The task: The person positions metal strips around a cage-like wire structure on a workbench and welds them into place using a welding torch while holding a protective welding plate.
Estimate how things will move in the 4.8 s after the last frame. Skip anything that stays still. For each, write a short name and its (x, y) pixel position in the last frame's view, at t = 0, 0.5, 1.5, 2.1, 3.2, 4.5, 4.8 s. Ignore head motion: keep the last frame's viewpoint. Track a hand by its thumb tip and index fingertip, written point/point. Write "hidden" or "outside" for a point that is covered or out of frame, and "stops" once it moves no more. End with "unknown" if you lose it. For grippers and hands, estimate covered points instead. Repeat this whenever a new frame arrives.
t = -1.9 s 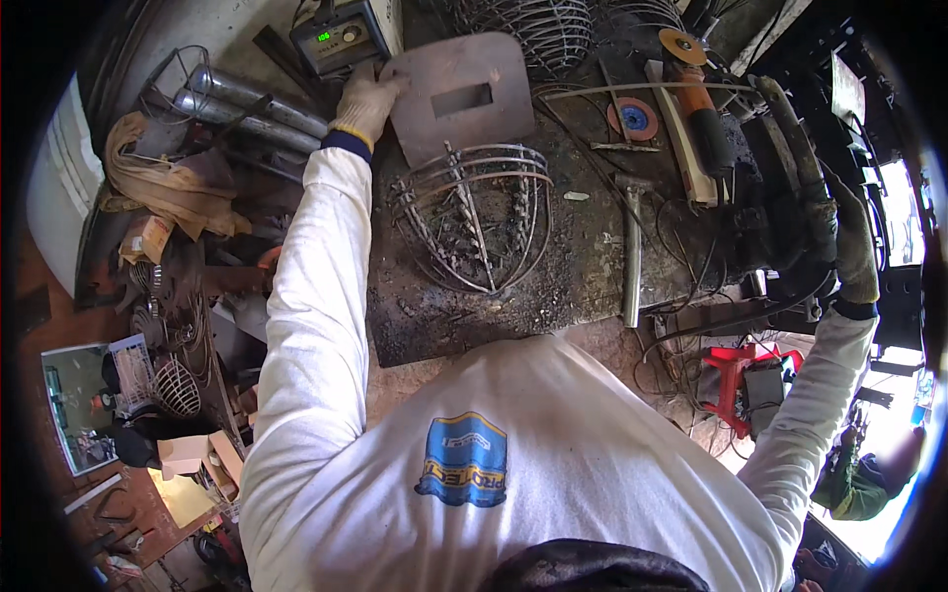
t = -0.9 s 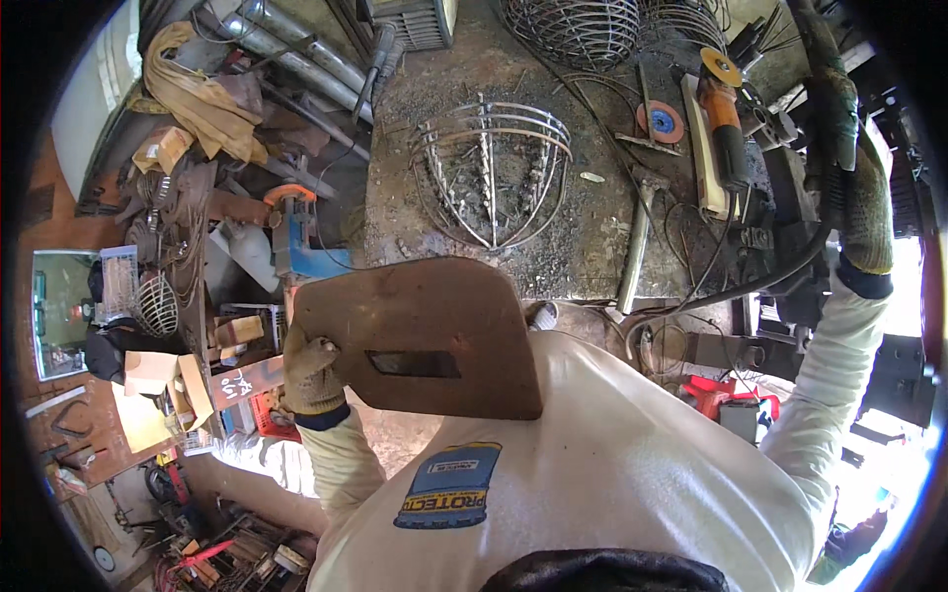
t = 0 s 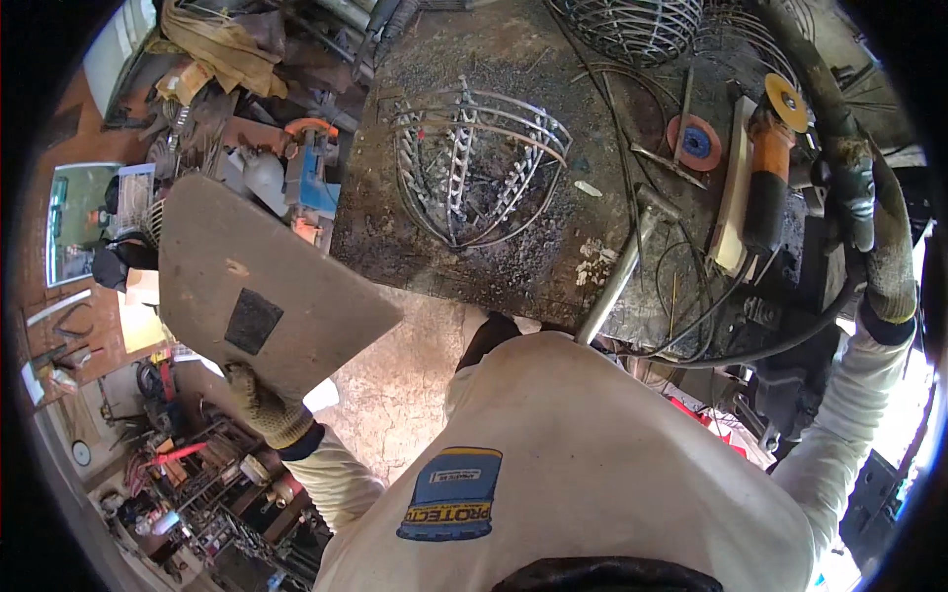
brown handheld welding shield: (264, 296) (335, 235) (433, 181) (368, 202) (462, 200) (265, 196) (397, 194)
welding torch (electrode holder with cable): (838, 133) (793, 132) (778, 119) (763, 125) (769, 123) (769, 124) (764, 118)
left hand: (241, 379)/(230, 343) (251, 323)/(236, 281) (277, 269)/(268, 229) (241, 298)/(241, 262) (298, 258)/(285, 213) (190, 314)/(182, 288) (264, 273)/(255, 239)
right hand: (847, 190)/(834, 141) (810, 182)/(800, 118) (794, 165)/(783, 108) (788, 168)/(773, 103) (803, 187)/(783, 144) (803, 177)/(783, 129) (801, 171)/(780, 123)

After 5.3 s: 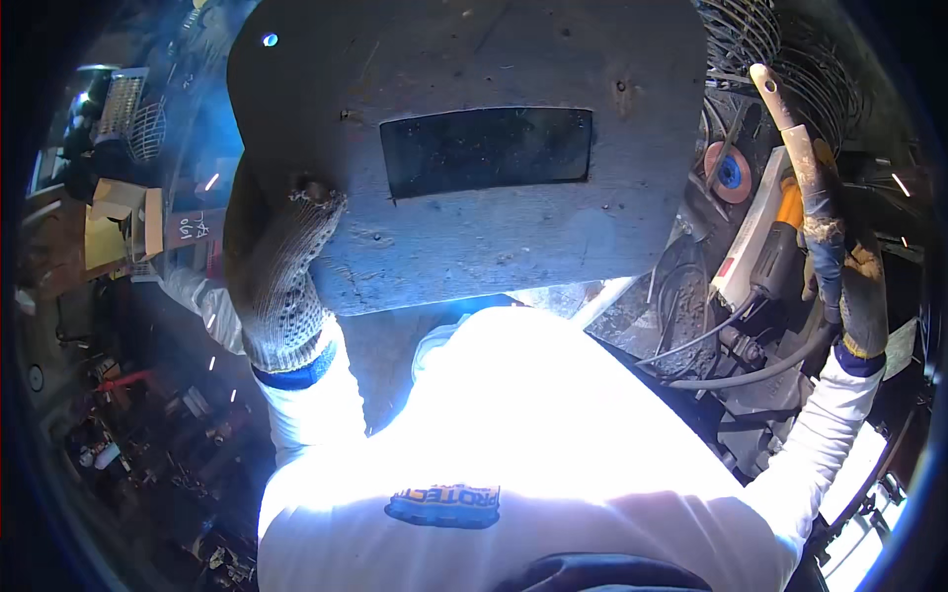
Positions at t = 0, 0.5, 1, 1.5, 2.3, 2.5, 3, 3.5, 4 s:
brown handheld welding shield: (474, 151) (427, 124) (269, 108) (301, 114) (405, 124) (206, 124) (235, 91) (265, 77) outside
welding torch (electrode holder with cable): (810, 185) (812, 186) (813, 188) (807, 178) (838, 180) (851, 205) (852, 342) (743, 447) (700, 395)
left hand: (249, 186)/(272, 136) (201, 206)/(202, 162) (169, 234)/(143, 209) (166, 226)/(162, 193) (233, 216)/(224, 171) (129, 258)/(134, 218) (176, 179)/(170, 160) (199, 129)/(212, 106) (283, 6)/outside
right hand: (836, 243)/(828, 189) (846, 259)/(841, 202) (839, 256)/(835, 194) (815, 236)/(816, 171) (845, 249)/(844, 212) (851, 252)/(851, 212) (830, 396)/(844, 348) (704, 472)/(727, 439) (657, 416)/(674, 396)

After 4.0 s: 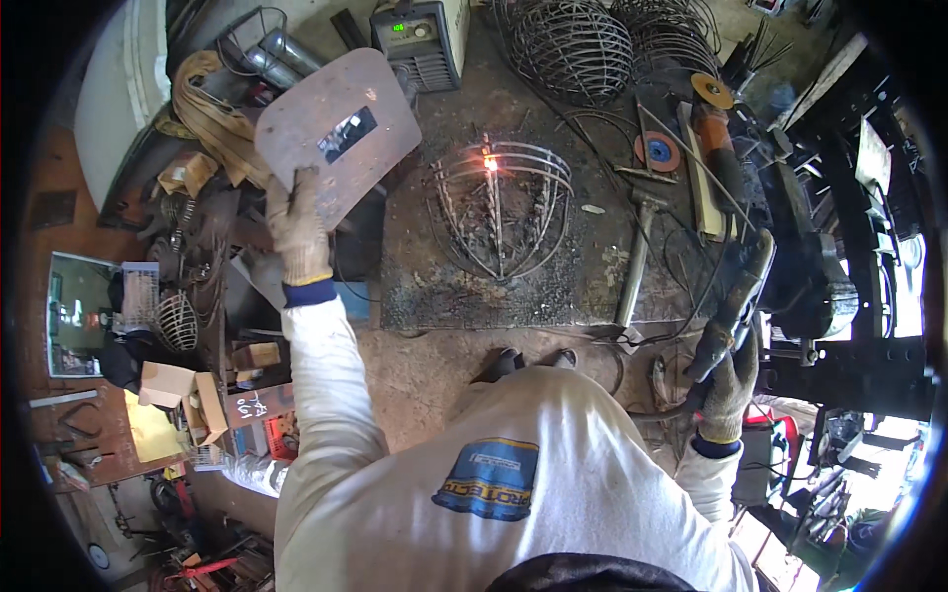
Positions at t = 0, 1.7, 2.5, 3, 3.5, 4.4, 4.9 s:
brown handheld welding shield: (341, 136) (490, 106) stops
welding torch (electrode holder with cable): (739, 300) (676, 364) (822, 374) (820, 360) hidden hidden hidden
left hand: (308, 170)/(301, 156) (423, 161)/(423, 144) (400, 197)/(399, 185) (422, 210)/(417, 198) (432, 203)/(424, 193) (438, 208)/(431, 205) (433, 207)/(423, 205)
right hand: (721, 337)/(724, 319) (642, 395)/(676, 379) (849, 341)/(842, 350) (828, 343)/(834, 354) (664, 239)/(676, 223) (578, 191)/(588, 186) (570, 194)/(580, 189)

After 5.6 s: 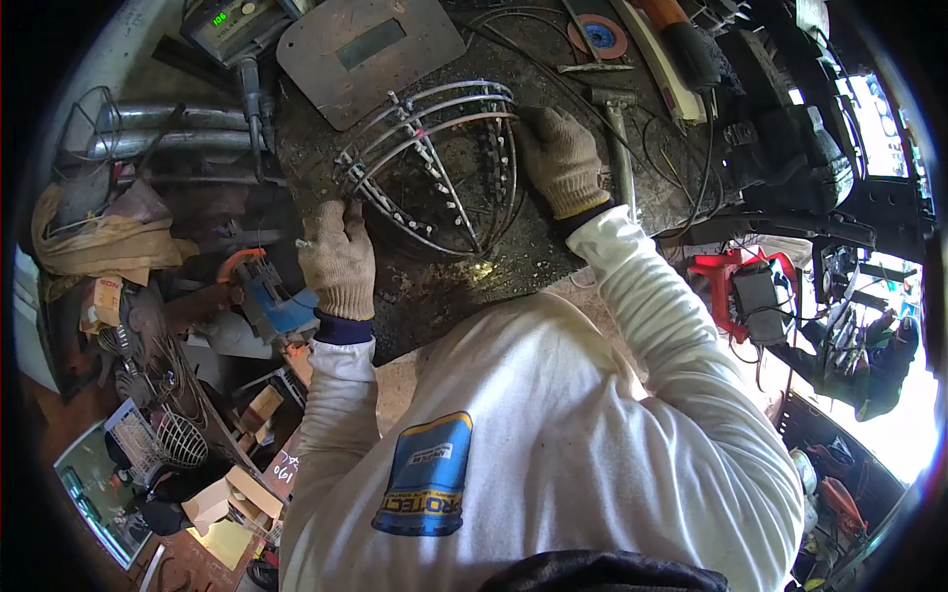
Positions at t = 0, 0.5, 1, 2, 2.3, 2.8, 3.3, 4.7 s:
thin straight metal strip: hidden hidden (617, 159) (414, 224) (436, 226) (454, 202) (462, 191) (457, 192)
left hand: (357, 203)/(343, 210) (355, 226)/(338, 215) (383, 256)/(364, 240) (441, 379)/(409, 337) (462, 380)/(439, 329) (503, 358)/(467, 302) (516, 332)/(484, 281) (501, 337)/(471, 285)
right hand: (514, 125)/(521, 112) (606, 118)/(616, 109) (625, 146)/(624, 138) (535, 130)/(529, 117) (521, 144)/(514, 130) (514, 144)/(509, 135) (521, 138)/(515, 129) (532, 122)/(525, 113)

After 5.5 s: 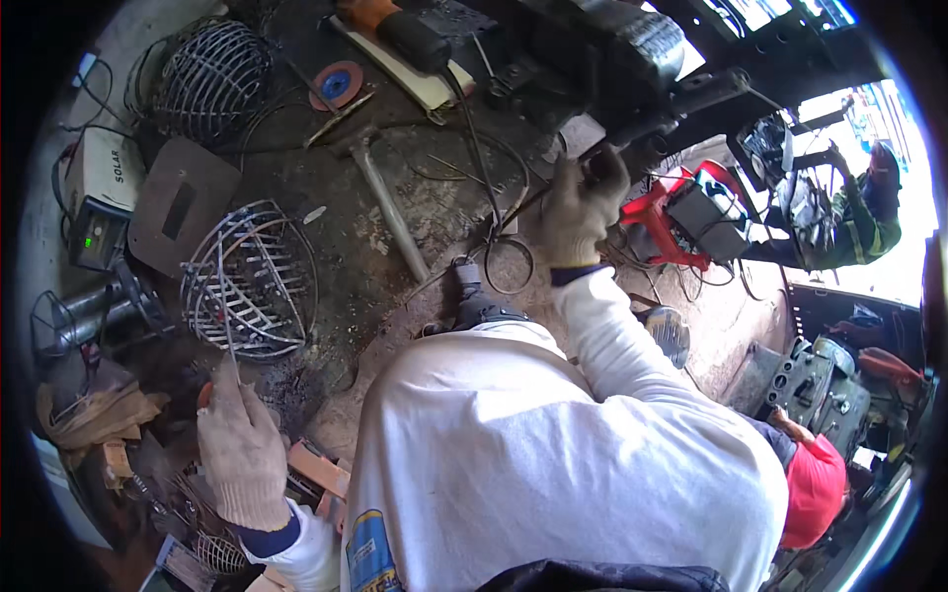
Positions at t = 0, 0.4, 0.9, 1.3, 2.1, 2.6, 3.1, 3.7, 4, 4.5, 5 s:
welding torch (electrode holder with cable): (652, 126) (658, 123) (699, 101) outside (451, 68) (429, 102) (425, 106) (418, 107) (408, 79) (390, 32) (381, 50)
left hand: (246, 398)/(237, 374) (246, 394)/(235, 382) (253, 385)/(239, 372) (256, 383)/(237, 364) (279, 430)/(250, 392) (285, 428)/(246, 389) (274, 426)/(241, 381) (266, 415)/(243, 383) (281, 430)/(254, 400) (280, 444)/(249, 398) (276, 434)/(245, 391)
right hand: (557, 157)/(598, 145) (610, 112)/(629, 122) (689, 75)/(698, 57) outside (499, 93)/(477, 70) (486, 106)/(452, 85) (476, 106)/(446, 88) (472, 108)/(443, 88) (480, 101)/(464, 75) (451, 21)/(423, 3) (438, 34)/(406, 22)

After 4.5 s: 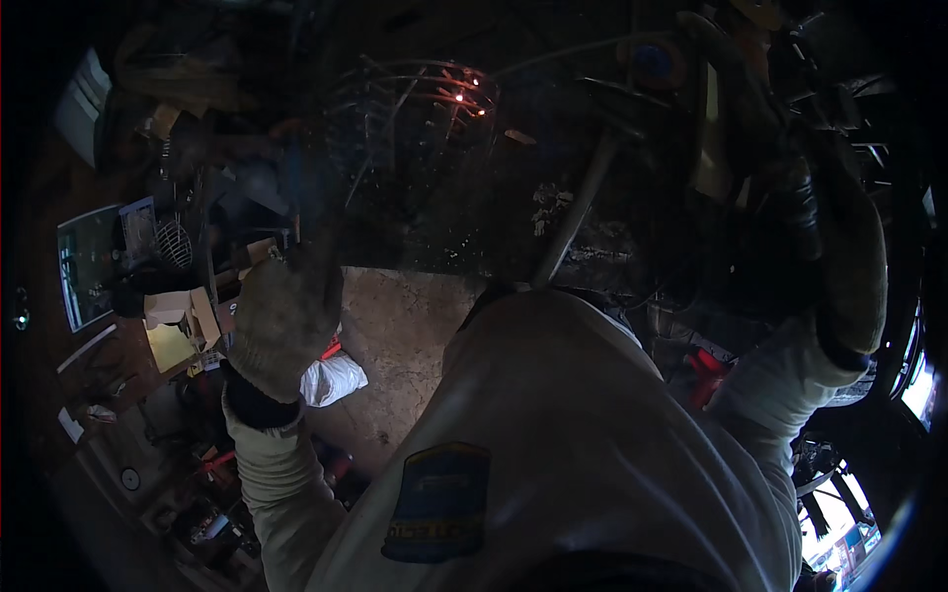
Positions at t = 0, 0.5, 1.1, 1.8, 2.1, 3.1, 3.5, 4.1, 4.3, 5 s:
welding torch (electrode holder with cable): (763, 126) (737, 117) (732, 115) (729, 114) (730, 114) (733, 116) (734, 118) (735, 121) (728, 120) (723, 119)
left hand: (311, 277)/(322, 222) (316, 271)/(324, 216) (330, 269)/(328, 233) (328, 266)/(333, 219) (321, 281)/(314, 238) (317, 261)/(327, 220) (323, 279)/(324, 243) (314, 277)/(317, 230) (318, 277)/(327, 229) (319, 262)/(325, 221)
right hand: (801, 183)/(802, 135) (779, 165)/(772, 117) (769, 164)/(761, 110) (772, 159)/(766, 119) (812, 167)/(816, 124) (771, 157)/(758, 124) (782, 169)/(780, 135) (777, 155)/(767, 114) (772, 156)/(759, 117) (763, 156)/(749, 112)

